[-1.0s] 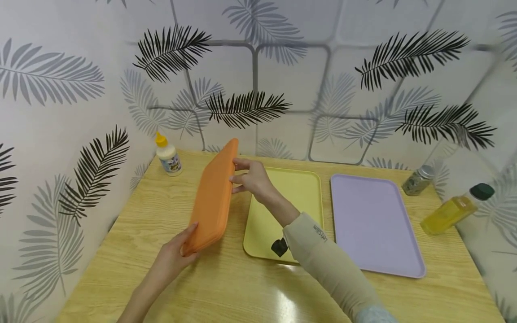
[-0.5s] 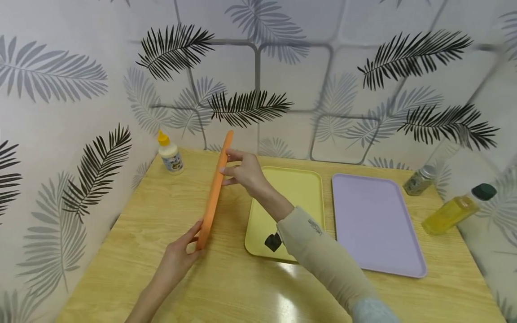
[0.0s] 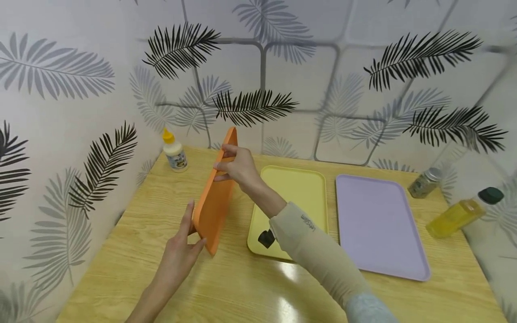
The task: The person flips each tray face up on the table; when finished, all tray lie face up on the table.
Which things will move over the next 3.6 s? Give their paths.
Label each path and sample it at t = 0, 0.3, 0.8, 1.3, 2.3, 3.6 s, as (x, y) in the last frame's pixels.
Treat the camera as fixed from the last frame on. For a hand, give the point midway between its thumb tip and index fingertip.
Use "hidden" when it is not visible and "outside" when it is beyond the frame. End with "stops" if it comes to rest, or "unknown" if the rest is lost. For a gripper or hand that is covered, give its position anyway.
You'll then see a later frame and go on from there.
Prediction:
orange tray: (217, 193) (216, 194) (213, 192) (208, 194) (208, 202) (208, 206)
left hand: (206, 218) (208, 215) (198, 212) (182, 210) (175, 198) (187, 193)
right hand: (222, 156) (218, 156) (236, 179) (242, 198) (252, 201) (246, 200)

